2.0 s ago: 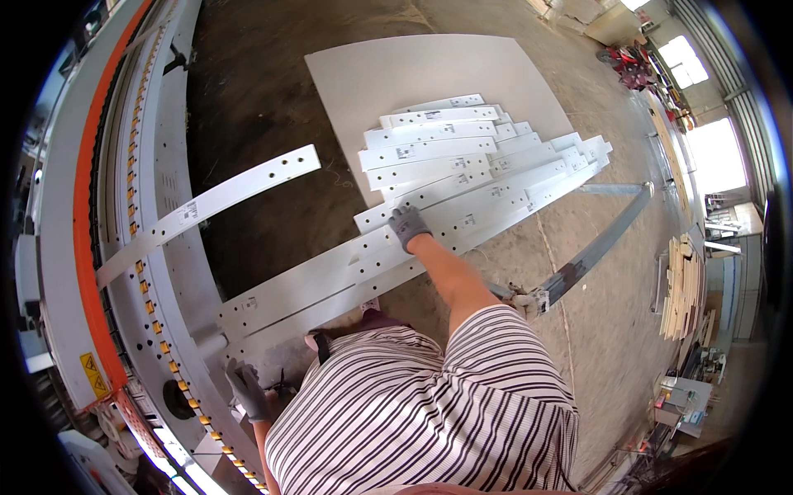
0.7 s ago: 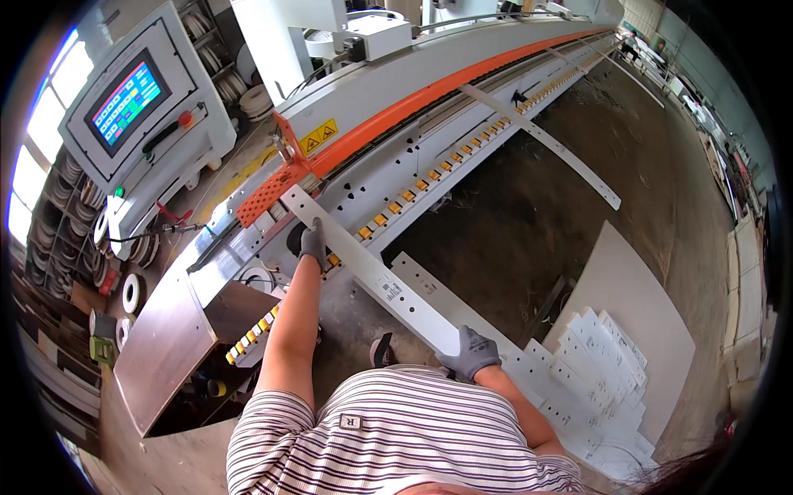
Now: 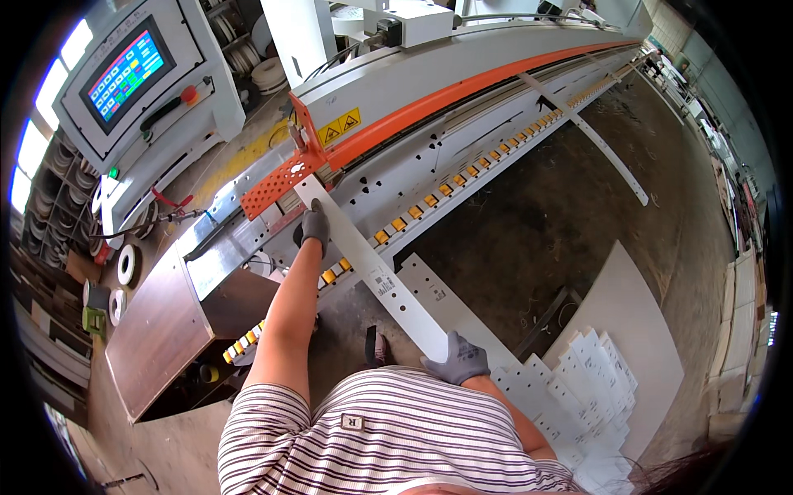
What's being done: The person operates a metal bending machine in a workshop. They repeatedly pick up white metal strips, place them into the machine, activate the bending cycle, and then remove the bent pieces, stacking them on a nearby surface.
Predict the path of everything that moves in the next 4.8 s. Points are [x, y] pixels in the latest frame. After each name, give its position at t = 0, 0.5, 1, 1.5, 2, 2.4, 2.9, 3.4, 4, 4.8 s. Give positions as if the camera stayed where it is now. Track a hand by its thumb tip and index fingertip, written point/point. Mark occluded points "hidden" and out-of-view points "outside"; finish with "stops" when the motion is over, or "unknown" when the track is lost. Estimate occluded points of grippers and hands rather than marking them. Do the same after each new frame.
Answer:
medium white drilled strip: [369, 266] [398, 250] [602, 101] stops
short white drilled strip: hidden hidden hidden [593, 419] [644, 394] [457, 380] [312, 286] [307, 267] [368, 208] [518, 77]
short white drilled strip: [583, 393] [583, 393] [583, 393] [583, 393] hidden hidden hidden hidden hidden [591, 371]
left hand: [313, 198]/[321, 212] [337, 182]/[342, 197] [363, 191]/[364, 189] [366, 288]/[369, 278] [447, 343]/[455, 325] [359, 263]/[357, 256] [302, 216]/[310, 222] [295, 208]/[304, 219] [322, 182]/[325, 194] [352, 303]/[353, 289]
right hand: [426, 362]/[452, 339] [453, 338]/[476, 315] [482, 332]/[486, 320] [532, 401]/[538, 395] [488, 330]/[504, 307] [424, 327]/[436, 306] [382, 302]/[384, 290] [375, 299]/[363, 283] [427, 262]/[407, 257] [544, 341]/[552, 330]

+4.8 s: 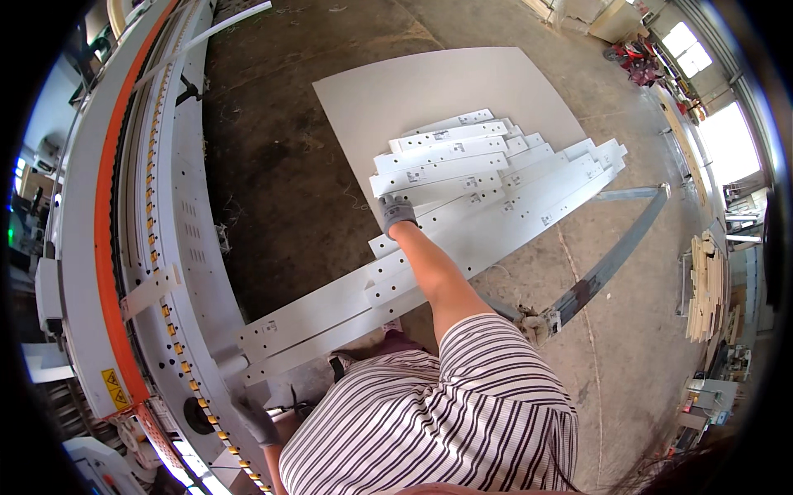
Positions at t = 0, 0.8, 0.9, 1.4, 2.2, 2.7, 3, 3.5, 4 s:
short white drilled strip: [444, 192] [465, 200] [470, 201] [347, 225] [214, 397] [211, 394] [212, 390] [201, 332] [142, 130]
short white drilled strip: [456, 210] [475, 206] [477, 207] [377, 241] [276, 353] [289, 346] [285, 342] [296, 327] [264, 339]
left hand: [248, 399]/[237, 392] [290, 402]/[280, 395] [291, 404]/[281, 397] [292, 367]/[282, 355] [187, 416]/[189, 406] [184, 416]/[187, 405] [178, 411]/[185, 400] [158, 359]/[166, 350] [291, 344]/[273, 328]
right hand: [389, 218]/[384, 202] [424, 229]/[417, 217] [435, 231]/[428, 220] [348, 247]/[348, 215] [279, 364]/[262, 336] [279, 356]/[265, 327] [281, 354]/[265, 323] [292, 339]/[276, 308] [249, 360]/[233, 323]

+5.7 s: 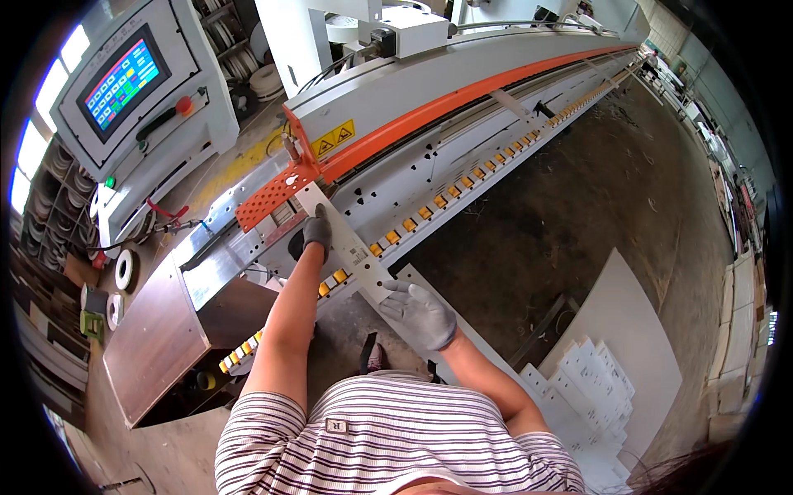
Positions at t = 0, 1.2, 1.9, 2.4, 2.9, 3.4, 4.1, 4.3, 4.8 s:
short white drilled strip: [351, 251] [559, 154] [559, 154] [559, 154] [559, 154] [559, 154] [559, 154] [559, 154] hidden
long white drilled strip: hidden [564, 440] [558, 450] [439, 354] [386, 303] [376, 293] [396, 278] [421, 269] [631, 181]
left hand: [318, 204]/[321, 219] [366, 345]/[366, 331] [423, 342]/[425, 336] [356, 258]/[357, 255] [338, 223]/[341, 227] [325, 214]/[329, 225] [338, 203]/[340, 218] [358, 188]/[355, 201] [373, 265]/[374, 253]
right hand: [414, 287]/[388, 285] [493, 387]/[504, 370] [444, 369]/[457, 345] [493, 429]/[510, 401] [450, 403]/[469, 365] [436, 393]/[455, 353] [453, 380]/[472, 341] [476, 363]/[490, 323] [550, 388]/[560, 379]

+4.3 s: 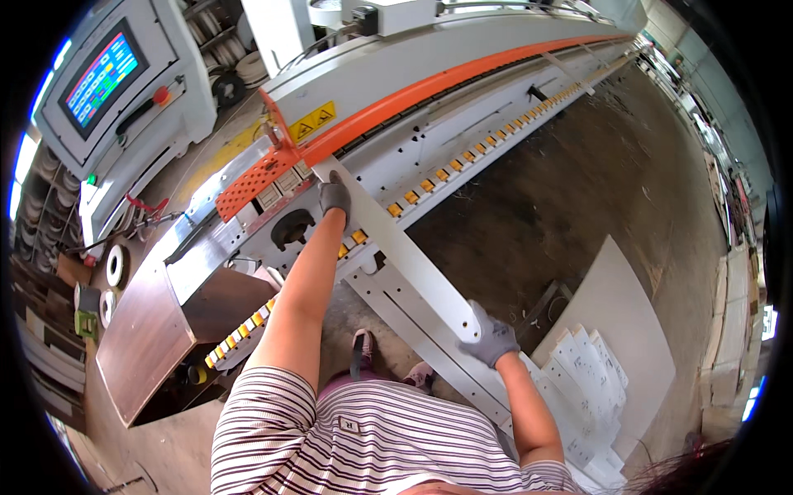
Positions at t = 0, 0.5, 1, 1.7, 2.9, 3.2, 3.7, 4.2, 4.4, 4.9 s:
long white drilled strip: [399, 247] [626, 115] stops
long white drilled strip: hidden [570, 435] [559, 432] [433, 340] [367, 273] [397, 249] [600, 331] stops
long white drilled strip: hidden hidden hidden hidden hidden hidden hidden [540, 454] [538, 449] [447, 365]
left hand: [331, 169]/[330, 182] [347, 246]/[348, 234] [359, 319]/[362, 312] [308, 220]/[308, 220] [309, 192]/[315, 208] [332, 175]/[332, 191] [335, 175]/[328, 166] [354, 299]/[359, 286] [363, 312]/[369, 303] [360, 291]/[365, 289]
right hand: [462, 344]/[474, 301] [543, 367]/[553, 357] [494, 370]/[496, 363] [474, 391]/[489, 362] [436, 373]/[449, 332] [456, 353]/[471, 309] [445, 359]/[454, 346] [490, 410]/[494, 406] [481, 392]/[484, 386] [444, 375]/[456, 348]

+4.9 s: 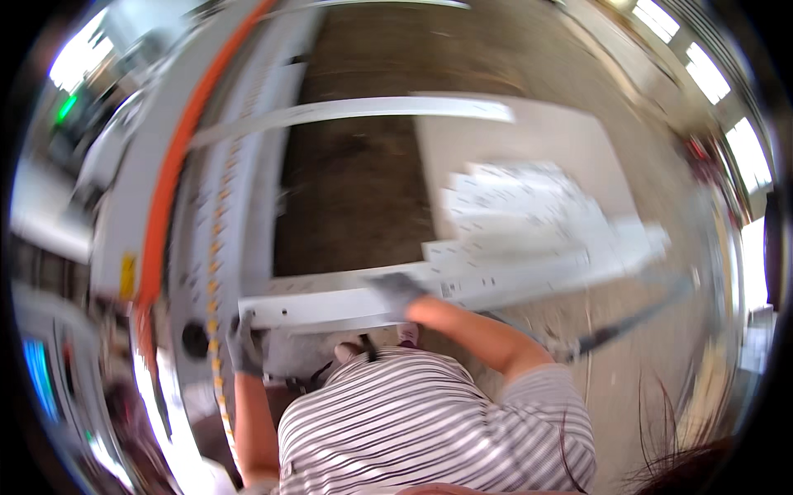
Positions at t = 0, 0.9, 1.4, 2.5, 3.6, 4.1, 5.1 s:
long white drilled strip: [384, 301] [212, 338] [202, 329] [237, 24] stops
medium white drilled strip: hidden hidden hidden [498, 246] [486, 250] [311, 304] [207, 334]
left hand: [248, 312]/[252, 308] [181, 312]/[196, 313] [179, 314]/[197, 319] [215, 313]/[211, 303] [273, 345]/[271, 340] [218, 333]/[228, 329] [176, 322]/[190, 318]
right hand: [379, 310]/[363, 282] [337, 344]/[321, 303] [338, 340]/[323, 300] [425, 270]/[422, 251] [431, 280]/[423, 262] [362, 303]/[343, 278] [326, 333]/[306, 295]

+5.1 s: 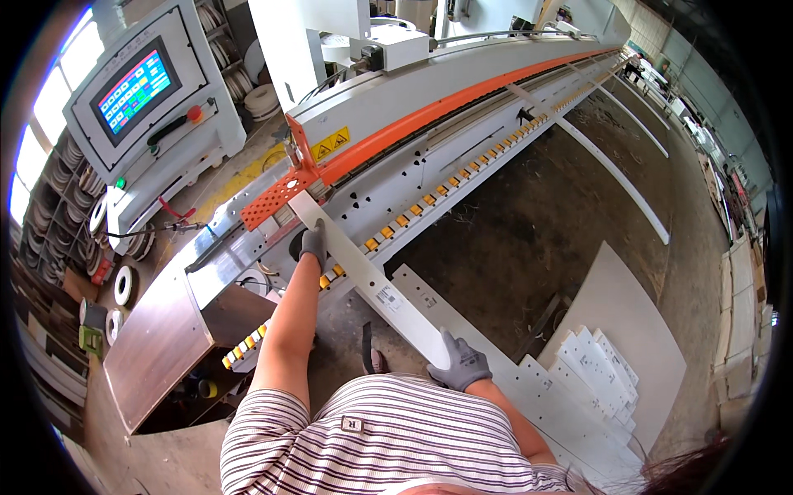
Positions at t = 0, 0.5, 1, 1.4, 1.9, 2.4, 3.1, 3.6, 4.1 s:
medium white drilled strip: [369, 280] [369, 272] [407, 248] [531, 153] stops
short white drilled strip: [578, 380] [578, 380] [578, 380] [578, 380] [565, 388] [520, 402] [385, 309] [317, 257] [311, 253]
left hand: [318, 217]/[329, 227] [314, 217]/[321, 233] [339, 194]/[340, 208] [350, 213]/[344, 201] [334, 336]/[335, 324] [360, 337]/[362, 333] [306, 246]/[313, 247] [301, 237]/[307, 238] [291, 232]/[298, 235]
right hand: [433, 369]/[448, 330] [433, 370]/[447, 331] [461, 341]/[473, 302] [455, 340]/[457, 326] [532, 373]/[539, 362] [474, 373]/[487, 356] [434, 363]/[445, 340] [358, 311]/[367, 289] [362, 287]/[347, 276]

